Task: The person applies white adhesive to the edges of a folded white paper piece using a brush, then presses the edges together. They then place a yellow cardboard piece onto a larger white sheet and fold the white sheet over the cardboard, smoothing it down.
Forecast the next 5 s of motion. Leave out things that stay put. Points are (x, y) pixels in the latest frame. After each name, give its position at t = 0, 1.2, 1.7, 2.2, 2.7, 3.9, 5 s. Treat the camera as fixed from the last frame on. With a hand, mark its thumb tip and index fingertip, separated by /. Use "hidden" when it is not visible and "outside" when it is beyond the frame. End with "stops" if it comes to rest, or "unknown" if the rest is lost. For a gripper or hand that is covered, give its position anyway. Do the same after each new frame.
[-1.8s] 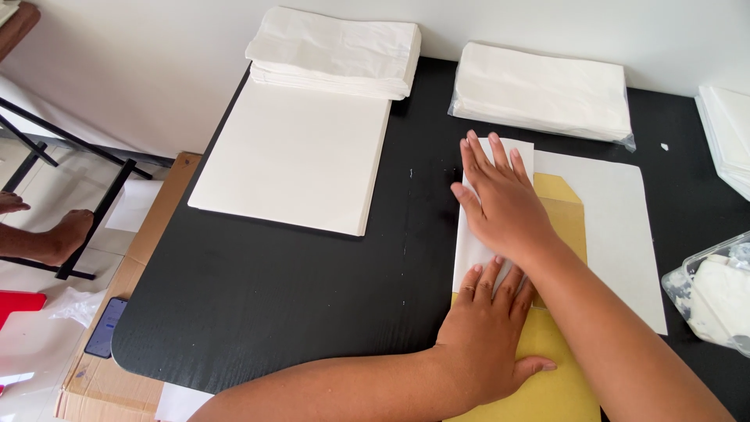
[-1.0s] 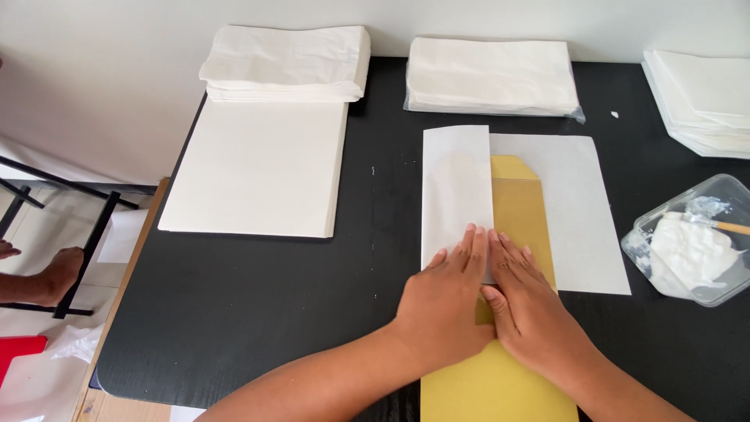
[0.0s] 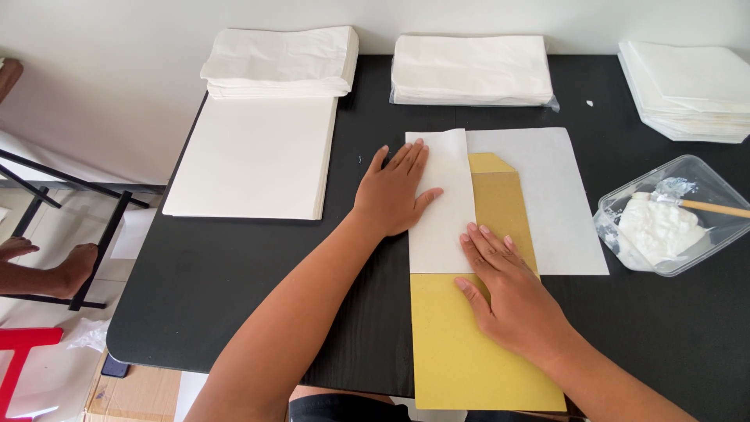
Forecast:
clear plastic glue container: (673, 216) (679, 217) (691, 208) stops
left hand: (438, 189)/(424, 146) (472, 222)/(465, 178) (471, 223)/(465, 178) (471, 223)/(465, 178) (475, 226)/(470, 180) (475, 226)/(470, 180) (471, 184)/(458, 145)
right hand: (458, 282)/(460, 233) (568, 222)/(577, 188) (580, 223)/(579, 197) (559, 226)/(586, 186) (555, 226)/(557, 208) (555, 221)/(585, 194) (477, 323)/(469, 271)

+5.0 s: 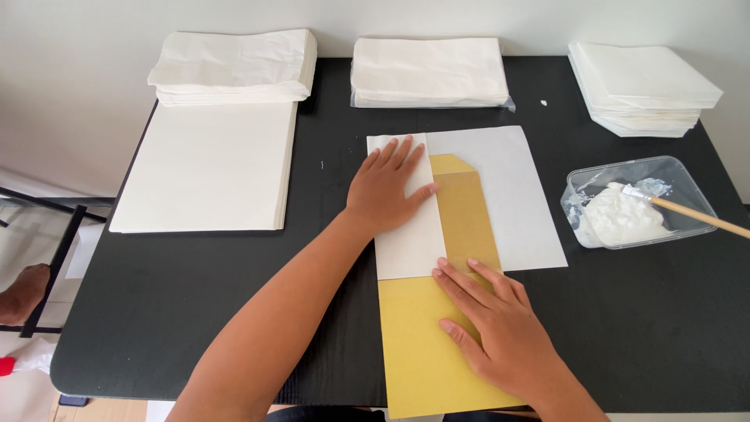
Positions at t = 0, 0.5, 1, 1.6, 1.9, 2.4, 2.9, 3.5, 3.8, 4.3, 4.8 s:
white paper sheet with folded side: (455, 200) (452, 204) (418, 210) (409, 213) stops
yellow cardboard template: (443, 281) (426, 283) (393, 295) stops
wooden-handled brush: (707, 219) (707, 219) (707, 219) (707, 219) outside (743, 140) (738, 171) (746, 157) (737, 152) (747, 163) (748, 161)
left hand: (434, 185)/(421, 146) (427, 164)/(407, 129) (406, 197)/(383, 156) (409, 201)/(385, 160) stops
right hand: (444, 323)/(434, 273) (421, 326)/(420, 275) (389, 333)/(385, 283) outside outside (721, 145)/(693, 169) outside/(740, 175) outside/(723, 175) (736, 150)/(709, 176) outside/(731, 175) outside/(727, 175)

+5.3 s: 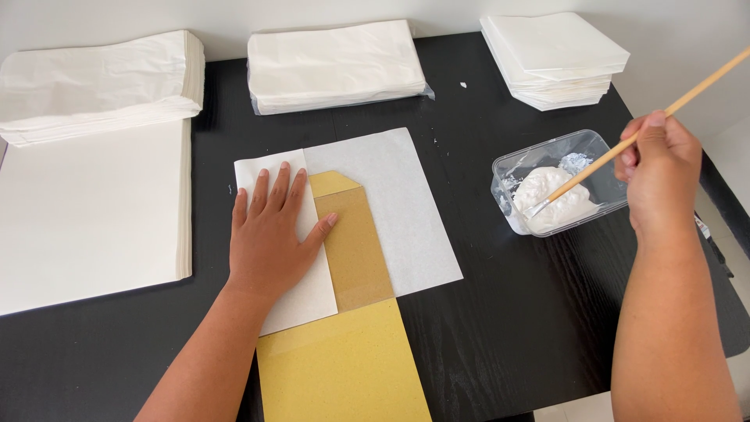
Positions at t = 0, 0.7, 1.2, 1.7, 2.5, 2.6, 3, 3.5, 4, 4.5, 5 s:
wooden-handled brush: (645, 130) (658, 133) (647, 140) (645, 138) (633, 128) (632, 130) (632, 133) (632, 139) (662, 146) (643, 134) (654, 139)
right hand: (658, 109)/(631, 141) (681, 110)/(650, 137) (649, 121)/(626, 142) (639, 126)/(617, 152) (629, 115)/(609, 141) (638, 111)/(615, 138) (646, 110)/(622, 138) (662, 107)/(632, 139) (680, 120)/(653, 146) (649, 121)/(626, 151) (671, 113)/(641, 144)

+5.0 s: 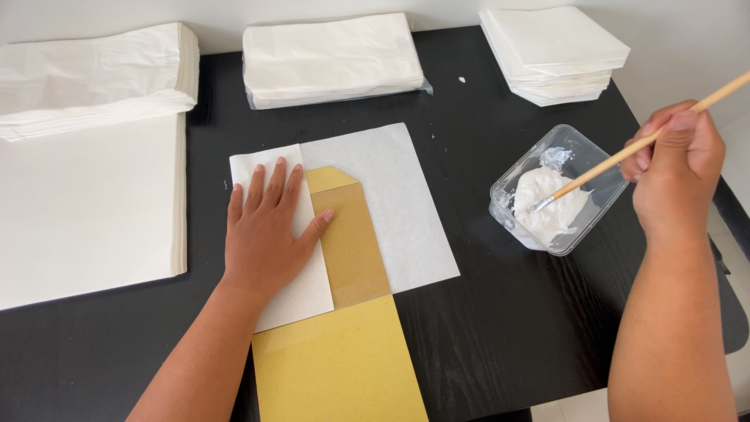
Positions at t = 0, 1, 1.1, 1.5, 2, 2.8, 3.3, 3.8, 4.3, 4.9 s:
wooden-handled brush: (656, 136) (643, 129) (656, 133) (659, 135) (649, 137) (560, 166) (559, 162) (563, 149) (532, 111) (513, 120)
left hand: (328, 213)/(298, 168) (328, 213)/(298, 168) (328, 213)/(298, 167) (328, 214)/(299, 168) (341, 216)/(328, 180) (414, 302)/(420, 239) (413, 313)/(427, 254) (402, 251)/(386, 216) (396, 190)/(391, 154) (404, 200)/(396, 145)
right hand: (674, 109)/(643, 140) (656, 105)/(630, 141) (679, 103)/(648, 138) (693, 103)/(657, 133) (701, 98)/(665, 134) (561, 146)/(549, 177) (557, 150)/(544, 177) (634, 114)/(600, 136) (540, 91)/(536, 112) (504, 105)/(494, 121)

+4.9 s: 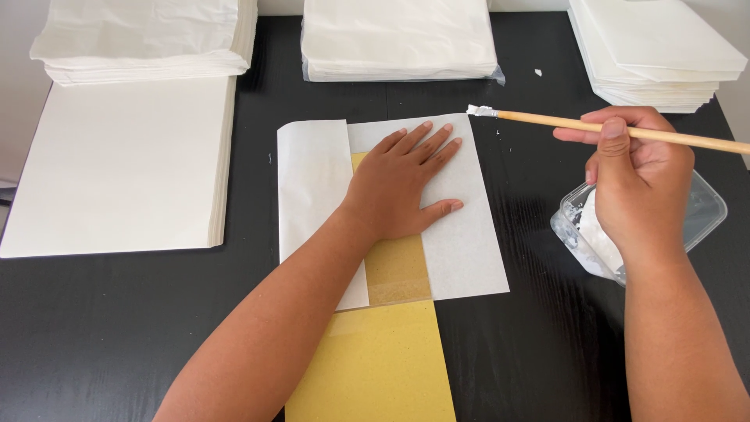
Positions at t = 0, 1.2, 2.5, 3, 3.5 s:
wooden-handled brush: (615, 130) (610, 134) (608, 149) (604, 157) (604, 155)
right hand: (610, 111)/(587, 128) (602, 116)/(575, 133) (598, 137)/(577, 145) (583, 144)/(560, 152) (588, 143)/(566, 153)

